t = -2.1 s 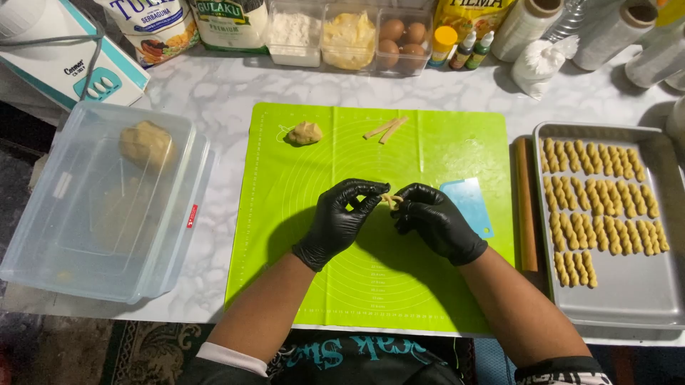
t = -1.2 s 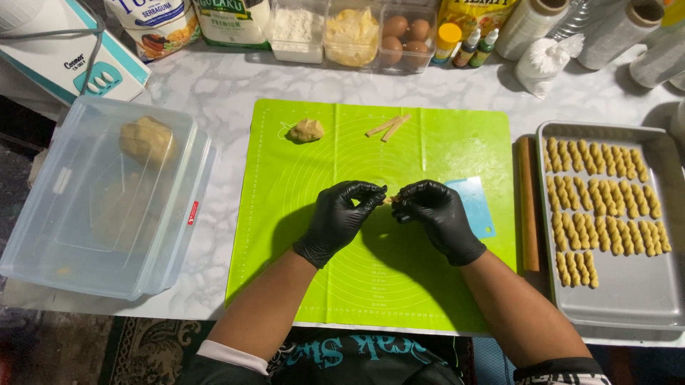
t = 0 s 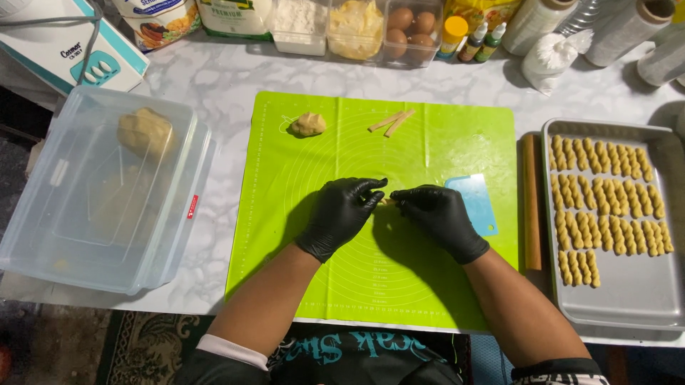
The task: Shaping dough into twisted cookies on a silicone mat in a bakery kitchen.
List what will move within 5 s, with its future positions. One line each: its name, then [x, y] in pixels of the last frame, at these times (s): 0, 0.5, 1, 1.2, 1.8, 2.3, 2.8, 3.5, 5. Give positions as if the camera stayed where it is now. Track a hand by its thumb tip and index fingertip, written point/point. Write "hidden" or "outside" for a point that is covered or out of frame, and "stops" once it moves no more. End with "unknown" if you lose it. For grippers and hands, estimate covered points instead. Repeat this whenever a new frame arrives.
left hand: [385, 192]/[385, 185] [378, 198]/[371, 199] [369, 201]/[366, 199] [365, 199]/[364, 198] [363, 198]/[363, 199] [363, 193]/[361, 194] [365, 198]/[363, 200] [367, 199]/[367, 193] [360, 196]/[363, 191]

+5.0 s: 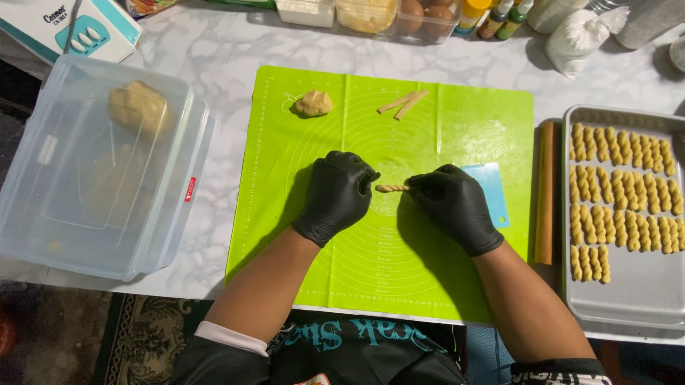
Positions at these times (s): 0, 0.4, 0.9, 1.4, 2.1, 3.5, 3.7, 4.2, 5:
twisted dough cookie: [393, 188] [393, 187] [392, 187] [392, 188] [391, 188] [386, 193] [384, 192] [498, 209] [612, 264]
left hand: [366, 184]/[369, 179] [372, 186]/[370, 186] [373, 186]/[369, 187] [369, 182]/[366, 188] [369, 186]/[369, 186] [348, 179]/[373, 165] [348, 177]/[373, 165] [342, 173]/[364, 163] [348, 175]/[362, 167]
right hand: [412, 195]/[413, 184] [413, 196]/[412, 184] [414, 196]/[412, 185] [413, 197]/[412, 186] [410, 200]/[412, 185] [386, 201]/[388, 189] [388, 200]/[388, 194] [497, 209]/[492, 201] [616, 263]/[621, 260]

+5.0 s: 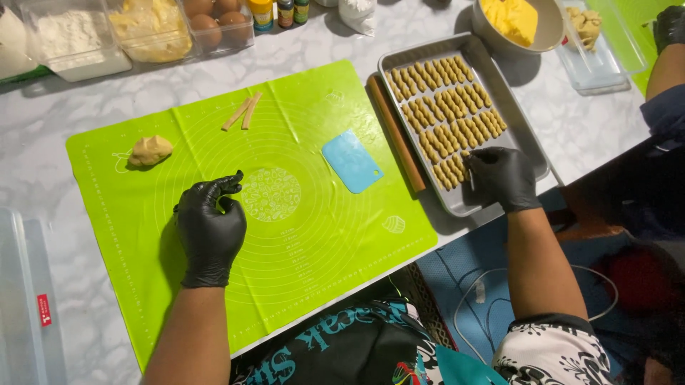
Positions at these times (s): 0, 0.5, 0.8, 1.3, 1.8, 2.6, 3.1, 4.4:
thin dough strip: [250, 111] [250, 111] [250, 111] [250, 111] [250, 111] [247, 114] [247, 113] [262, 193]
left hand: [222, 200]/[230, 186] [223, 199]/[232, 186] [223, 198]/[234, 184] [223, 198]/[233, 185] [223, 201]/[235, 183] [213, 201]/[223, 188] [217, 201]/[228, 182] [260, 200]/[258, 188]
right hand: [468, 160]/[471, 156] [472, 169]/[473, 159] [472, 168]/[471, 159] [473, 168]/[469, 156] [467, 147]/[456, 138] [260, 99]/[257, 92] [264, 107]/[264, 101] [283, 191]/[277, 181]

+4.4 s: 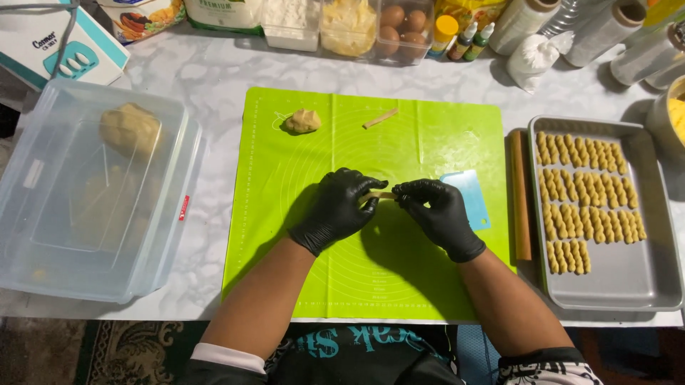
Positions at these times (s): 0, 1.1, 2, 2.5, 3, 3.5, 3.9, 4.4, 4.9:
left hand: [376, 199]/[380, 189] [359, 201]/[359, 194] [368, 199]/[363, 200] [372, 203]/[364, 205] [374, 204]/[370, 204] stops
right hand: [399, 201]/[398, 190] [403, 205]/[401, 198] [373, 205]/[373, 203] [379, 206]/[378, 204] [385, 206]/[384, 202] [385, 203]/[383, 202] [390, 205]/[386, 205] [395, 203]/[391, 204] [402, 203]/[396, 203]

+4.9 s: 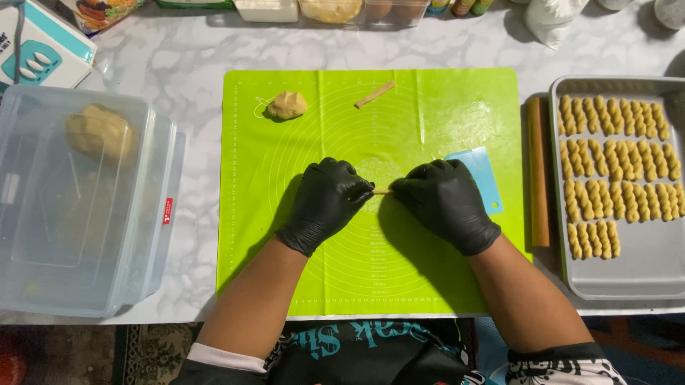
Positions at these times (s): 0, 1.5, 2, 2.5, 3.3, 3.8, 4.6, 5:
left hand: [368, 194]/[366, 192] [368, 196]/[365, 193] [373, 195]/[371, 193] [372, 196]/[373, 190] [373, 193]/[364, 195] [371, 194]/[366, 193] [361, 195]/[358, 192] [353, 191]/[349, 189]
right hand: [399, 191]/[393, 191] [395, 192]/[390, 189] [383, 197]/[385, 192] [381, 196]/[381, 188] [376, 195]/[380, 193] [378, 195]/[381, 192] [389, 192]/[390, 190] [395, 190]/[395, 190]

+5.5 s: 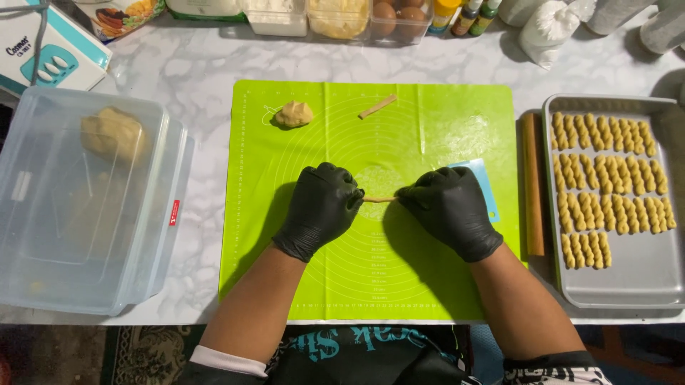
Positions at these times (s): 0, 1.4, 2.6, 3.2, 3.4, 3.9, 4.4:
thin dough strip: [379, 200] [379, 199] [379, 198] [379, 201] [379, 201] [380, 200] [381, 214]
left hand: [358, 198]/[357, 194] [370, 197]/[364, 199] [364, 195]/[356, 199] [375, 208]/[377, 175] [376, 225]/[379, 182] [375, 222]/[378, 174] [374, 262]/[378, 212]
right hand: [403, 200]/[401, 198] [391, 201]/[391, 199] [395, 198]/[399, 199] [385, 208]/[383, 184] [381, 230]/[380, 189] [382, 225]/[387, 179] [384, 268]/[385, 220]

